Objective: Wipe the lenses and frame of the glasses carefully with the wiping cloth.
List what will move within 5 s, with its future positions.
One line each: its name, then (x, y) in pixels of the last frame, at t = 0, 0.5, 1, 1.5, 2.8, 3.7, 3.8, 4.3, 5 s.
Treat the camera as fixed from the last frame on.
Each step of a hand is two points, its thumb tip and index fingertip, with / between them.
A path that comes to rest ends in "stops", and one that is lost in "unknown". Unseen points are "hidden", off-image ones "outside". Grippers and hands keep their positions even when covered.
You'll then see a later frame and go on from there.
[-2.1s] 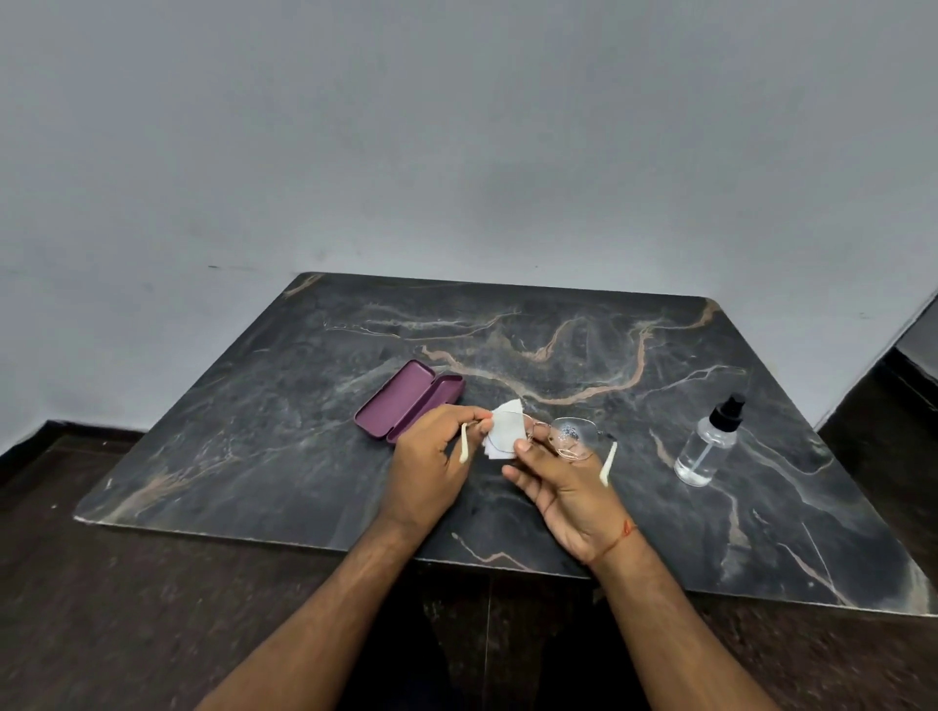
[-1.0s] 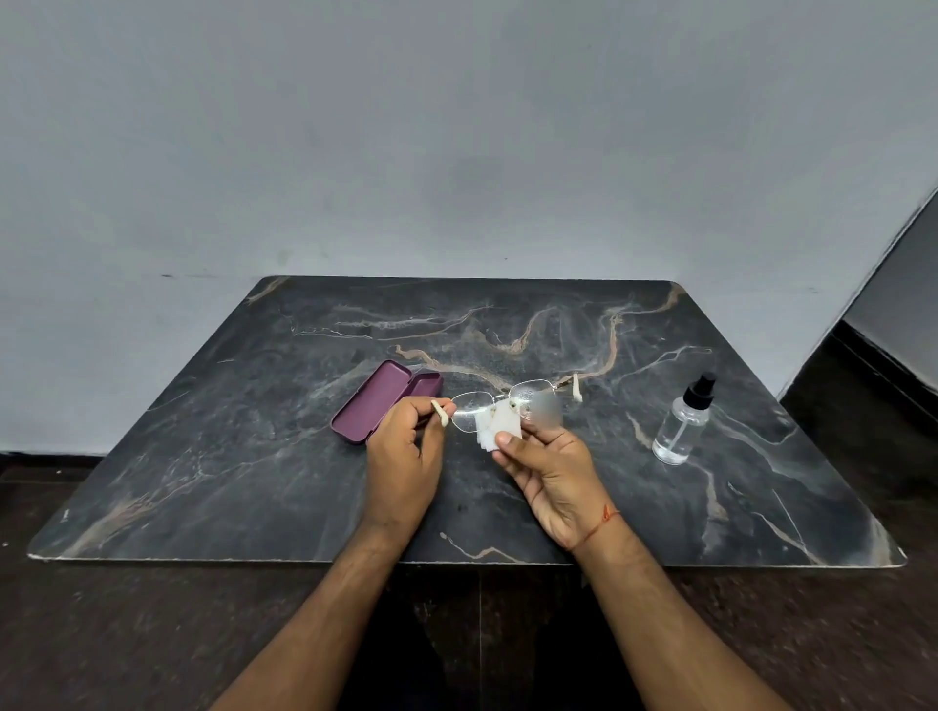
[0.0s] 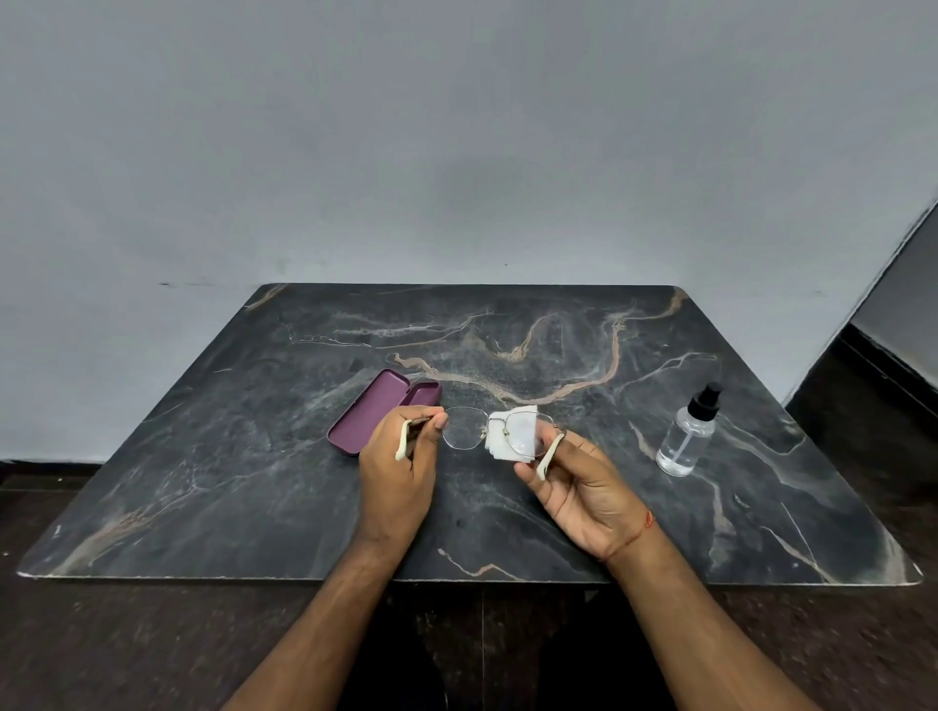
metal-framed glasses with white temple tips: (494, 422) (499, 424) (500, 422) (500, 419) (501, 418) (510, 420) (513, 429) (518, 441) (521, 441)
white wiping cloth: (511, 434) (526, 424) (533, 421) (534, 424) (526, 430) (555, 423) (555, 431) (528, 436) (526, 420)
left hand: (430, 410)/(436, 408) (433, 414)/(436, 415) (435, 412)/(439, 411) (438, 414)/(442, 418) (441, 413)/(443, 415) (451, 430)/(456, 430) (456, 434)/(459, 436) (464, 444)/(469, 442) (473, 443)/(474, 439)
right hand: (540, 442)/(515, 425) (541, 438)/(526, 418) (546, 429)/(538, 417) (549, 427)/(534, 415) (547, 422)/(528, 412) (554, 427)/(559, 415) (550, 437)/(549, 427) (542, 452)/(529, 430) (532, 450)/(537, 394)

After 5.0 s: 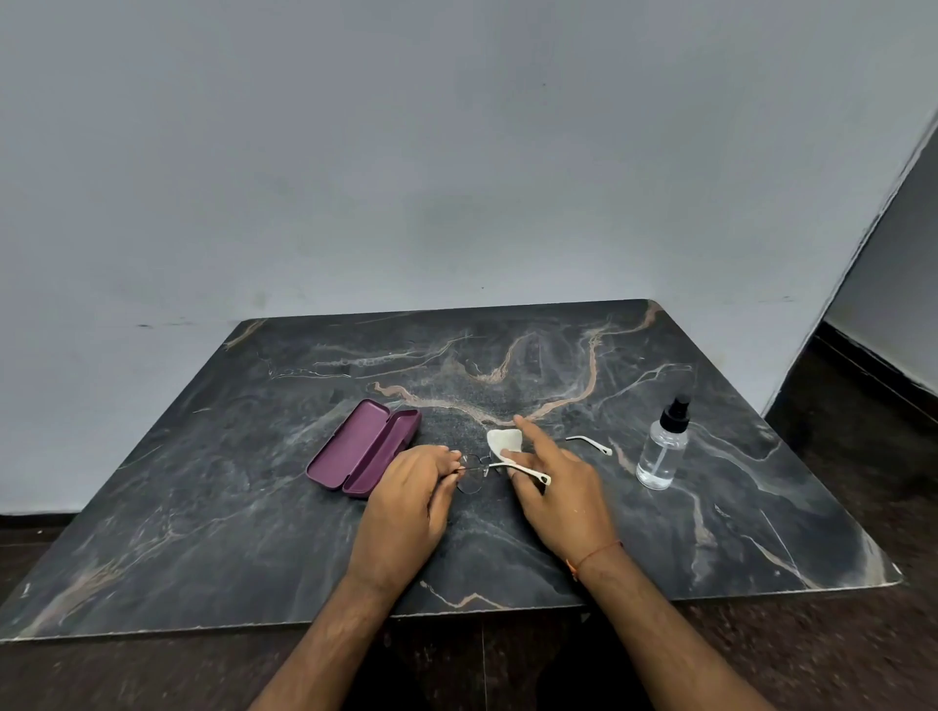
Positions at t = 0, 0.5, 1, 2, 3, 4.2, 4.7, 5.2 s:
white wiping cloth: (504, 443) (509, 459) (507, 457) (511, 440) (511, 445) (475, 461) (475, 453) (472, 452)
right hand: (512, 473)/(514, 416) (523, 477)/(521, 441) (519, 474)/(524, 421) (513, 462)/(549, 391) (522, 462)/(542, 392) (487, 479)/(493, 423) (480, 474)/(474, 449) (481, 477)/(476, 460)

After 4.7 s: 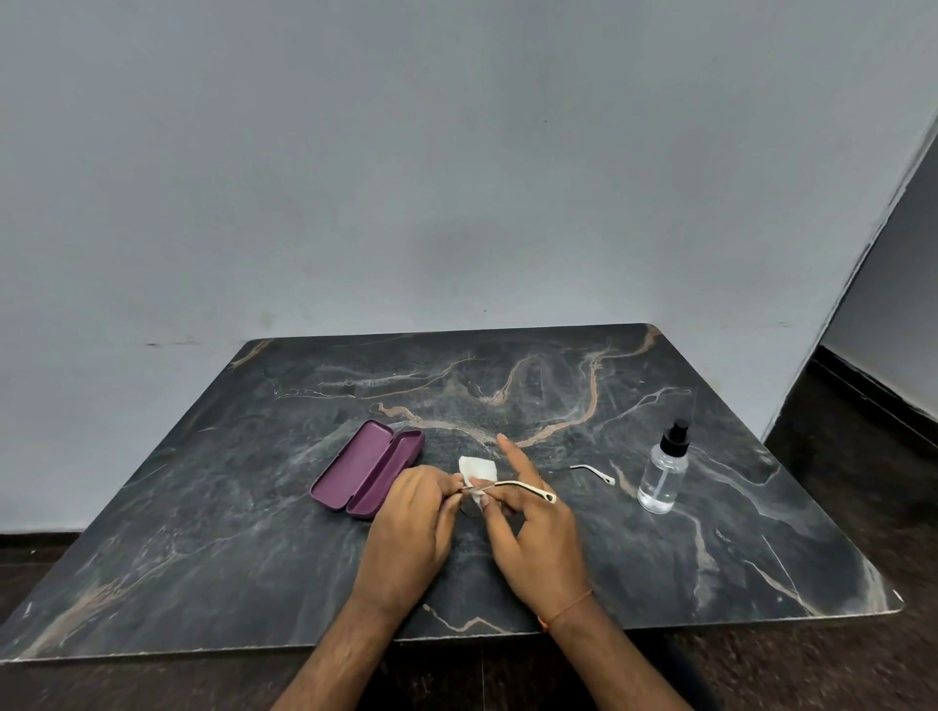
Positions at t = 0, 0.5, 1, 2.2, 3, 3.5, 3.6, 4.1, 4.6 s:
white wiping cloth: (478, 475) (475, 473) (475, 478) (477, 479) (470, 495) (473, 496) (474, 484) (473, 490) (476, 475)
right hand: (483, 496)/(477, 471) (484, 499)/(479, 482) (481, 500)/(468, 492) (482, 500)/(478, 489) (479, 503)/(466, 498) (482, 503)/(471, 494) (480, 500)/(472, 499) (474, 498)/(463, 485) (481, 495)/(484, 463)

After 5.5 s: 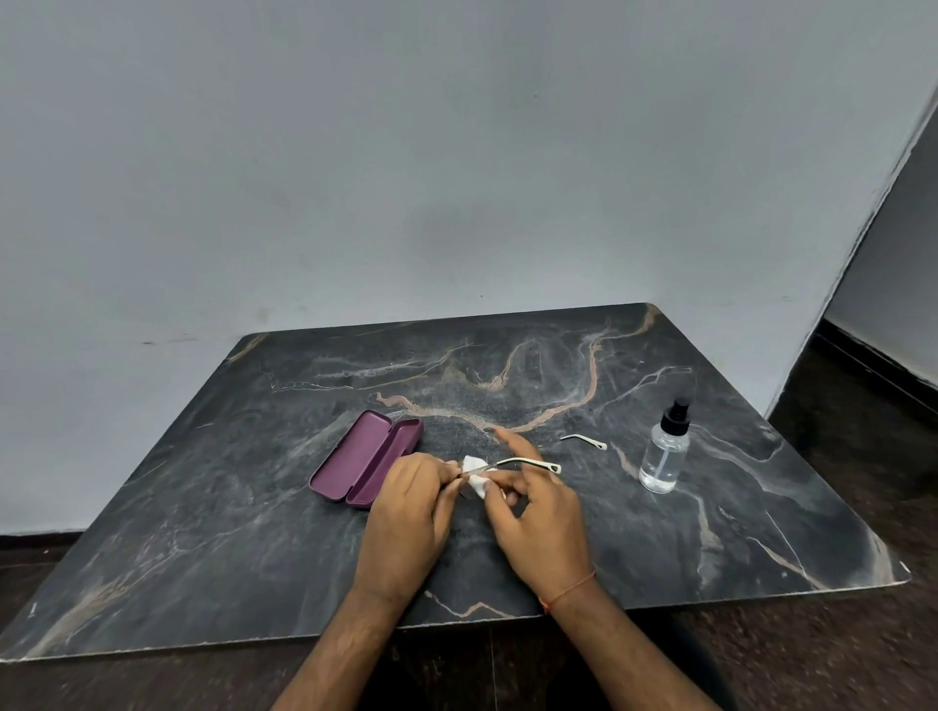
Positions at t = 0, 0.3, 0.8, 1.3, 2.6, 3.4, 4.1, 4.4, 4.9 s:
white wiping cloth: (475, 474) (474, 474) (484, 465) (477, 464) (471, 485) (476, 482) (478, 466) (469, 488) (540, 509)
right hand: (483, 483)/(483, 479) (477, 489)/(481, 444) (488, 481)/(485, 457) (478, 485)/(481, 444) (472, 493)/(489, 429) (482, 492)/(492, 433) (483, 480)/(482, 474) (478, 491)/(483, 435) (552, 494)/(552, 470)

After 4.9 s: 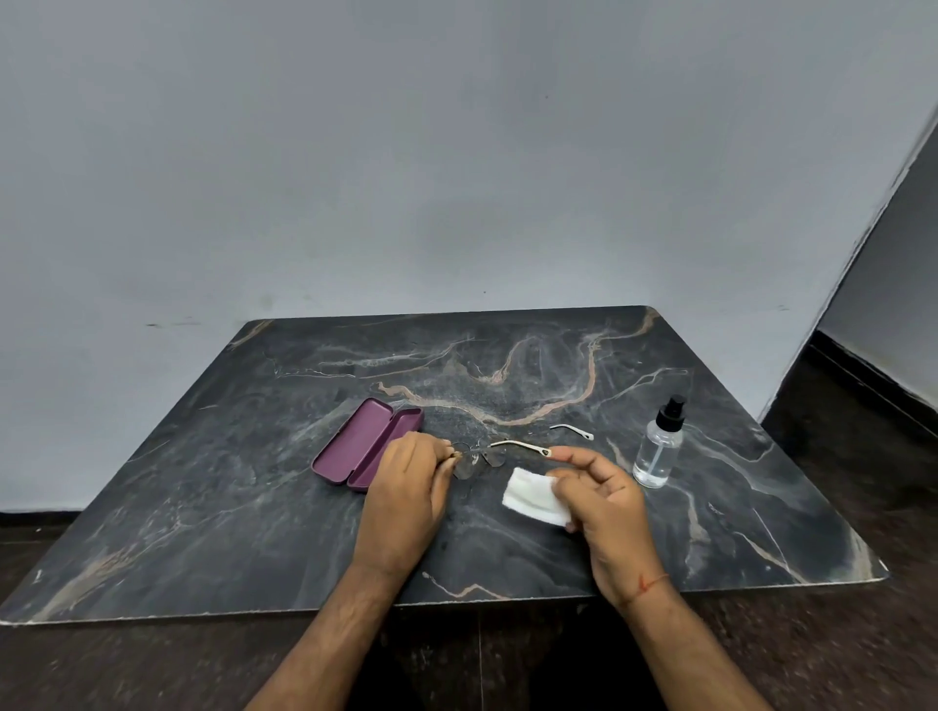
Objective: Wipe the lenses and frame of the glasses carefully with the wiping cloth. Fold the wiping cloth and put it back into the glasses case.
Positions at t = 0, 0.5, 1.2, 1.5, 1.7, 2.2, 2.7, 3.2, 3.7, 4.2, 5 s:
metal-framed glasses with white temple tips: (494, 449) (518, 457) (499, 454) stops
white wiping cloth: (536, 497) (608, 521) (600, 509) (566, 496) (513, 496) (456, 504) (446, 499) (441, 493) (458, 494) (449, 496) (489, 436)
left hand: (449, 457)/(445, 461) (469, 482)/(469, 476) (476, 501)/(469, 481) (523, 514)/(514, 468) (527, 529)/(510, 465) (442, 508)/(466, 483) (429, 505)/(457, 483) (416, 506)/(438, 480) (409, 516)/(430, 481) (393, 524)/(412, 489) (322, 457)/(317, 467)
right hand: (549, 483)/(549, 460) (615, 506)/(620, 486) (615, 500)/(616, 477) (582, 489)/(586, 467) (522, 491)/(527, 451) (472, 536)/(459, 493) (468, 509)/(467, 503) (484, 482)/(484, 483) (481, 474)/(462, 468) (481, 472)/(486, 445) (499, 413)/(500, 382)

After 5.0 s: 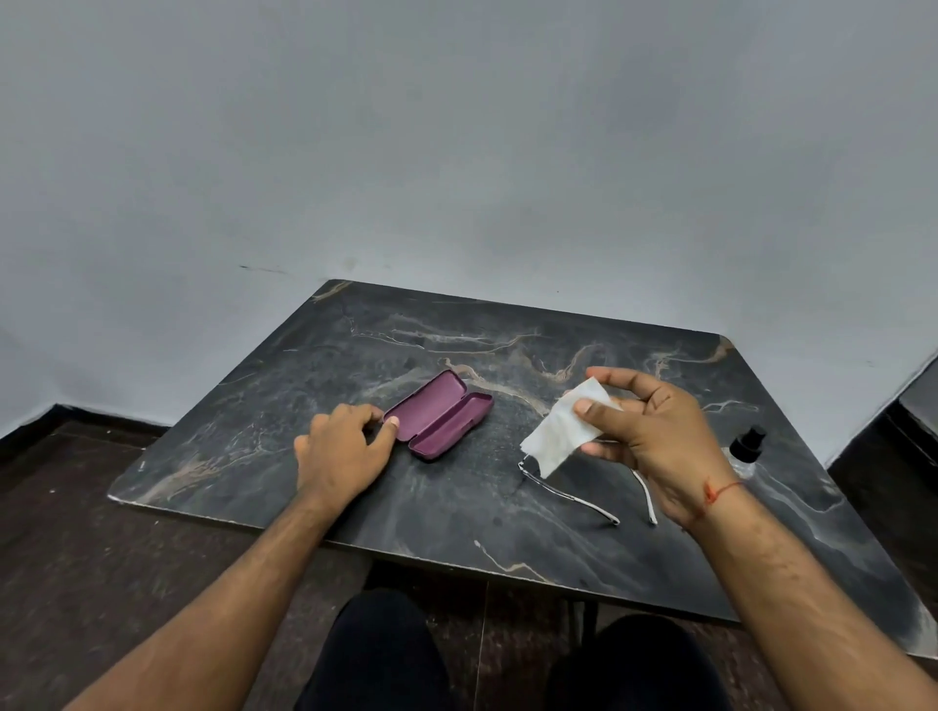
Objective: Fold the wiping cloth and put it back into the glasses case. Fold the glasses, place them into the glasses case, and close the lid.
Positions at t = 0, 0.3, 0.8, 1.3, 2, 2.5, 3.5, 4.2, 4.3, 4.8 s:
white wiping cloth: (566, 427) (487, 407) (441, 439) (424, 444) (428, 447) (421, 448) (444, 446) stops
purple glasses case: (435, 415) (431, 428) (427, 429) (419, 433) (426, 429) (424, 428) (427, 427) (450, 432) (461, 432) (461, 432)
left hand: (391, 417)/(384, 425) (383, 412)/(382, 425) (381, 410)/(381, 423) (381, 413)/(385, 421) (381, 413)/(386, 420) (381, 412)/(385, 416) (378, 410)/(383, 416) (382, 409)/(385, 402) (435, 436)/(435, 423) (531, 489)/(524, 483)
right hand: (579, 407)/(584, 378) (503, 388)/(509, 362) (466, 423)/(466, 395) (447, 425)/(438, 395) (473, 424)/(456, 412) (454, 438)/(459, 436) (475, 452)/(475, 432) (617, 488)/(625, 476) (617, 489)/(624, 482) (620, 495)/(624, 488)

